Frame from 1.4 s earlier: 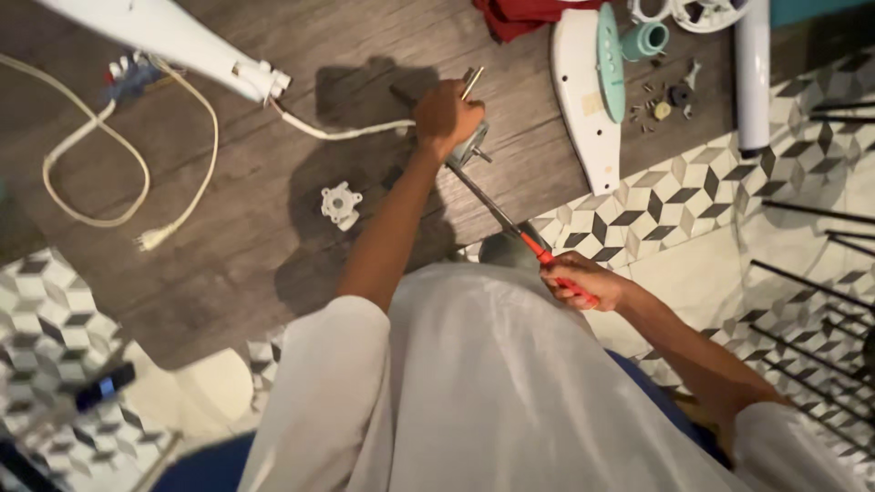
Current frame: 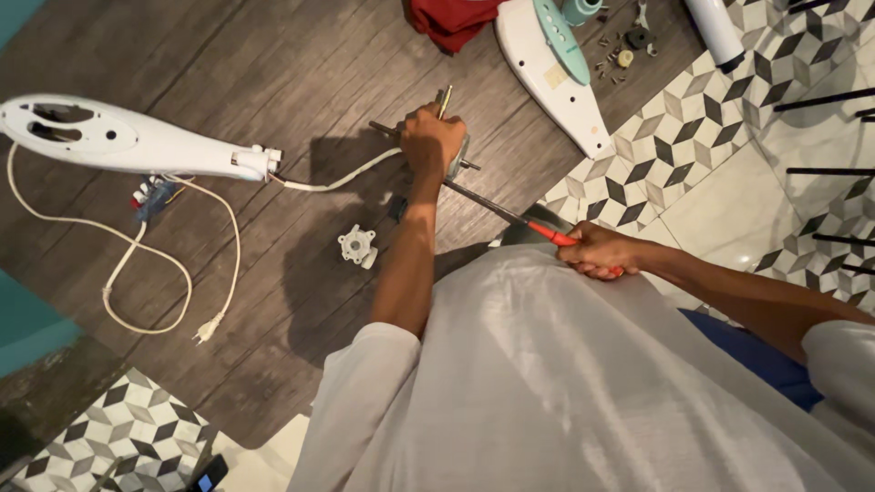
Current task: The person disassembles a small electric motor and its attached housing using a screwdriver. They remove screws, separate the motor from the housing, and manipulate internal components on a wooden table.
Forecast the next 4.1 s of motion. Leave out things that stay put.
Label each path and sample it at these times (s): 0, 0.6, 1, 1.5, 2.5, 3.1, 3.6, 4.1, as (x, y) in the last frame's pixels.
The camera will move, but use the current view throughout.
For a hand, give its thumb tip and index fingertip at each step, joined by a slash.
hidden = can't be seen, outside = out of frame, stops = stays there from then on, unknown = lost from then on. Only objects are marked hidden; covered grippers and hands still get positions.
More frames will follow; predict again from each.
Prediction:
red-handled screwdriver: (530, 225) (535, 228) (535, 220) (528, 212) (526, 206) (533, 203) (536, 196) (536, 185)
metal fan motor with shaft: (442, 146) (444, 149) (441, 146) (438, 145) (435, 141) (438, 141) (442, 135) (438, 127)
left hand: (451, 118)/(441, 117) (451, 120)/(443, 119) (447, 116)/(440, 116) (446, 116)/(441, 122) (440, 112)/(435, 117) (444, 111)/(438, 114) (444, 105)/(434, 106) (443, 98)/(433, 99)
right hand: (561, 261)/(588, 261) (565, 255)/(571, 256) (567, 245)/(581, 243) (573, 246)/(569, 248) (575, 234)/(567, 231) (580, 219)/(554, 224) (582, 220)/(573, 196) (576, 218)/(565, 190)

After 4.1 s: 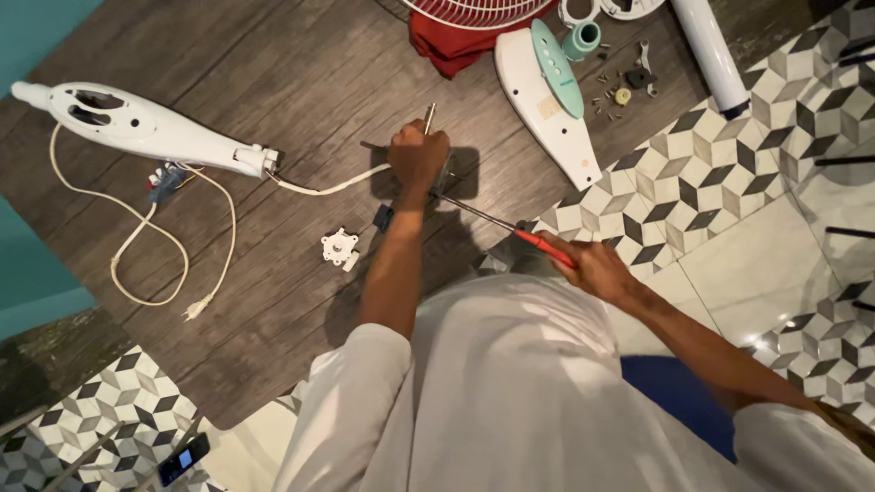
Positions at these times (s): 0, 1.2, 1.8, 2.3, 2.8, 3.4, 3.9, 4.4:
red-handled screwdriver: (510, 228) (524, 221) (536, 215) (560, 195) (535, 200) (531, 201) stops
left hand: (435, 134)/(428, 133) (438, 129)/(430, 132) (440, 121)/(431, 126) (437, 118)/(427, 122) stops
right hand: (545, 267)/(537, 238) (572, 241)/(547, 224) (572, 227)/(545, 211) (600, 202)/(568, 178) (584, 215)/(563, 195) (584, 208)/(566, 200) (590, 221)/(559, 216) (580, 231)/(565, 203)

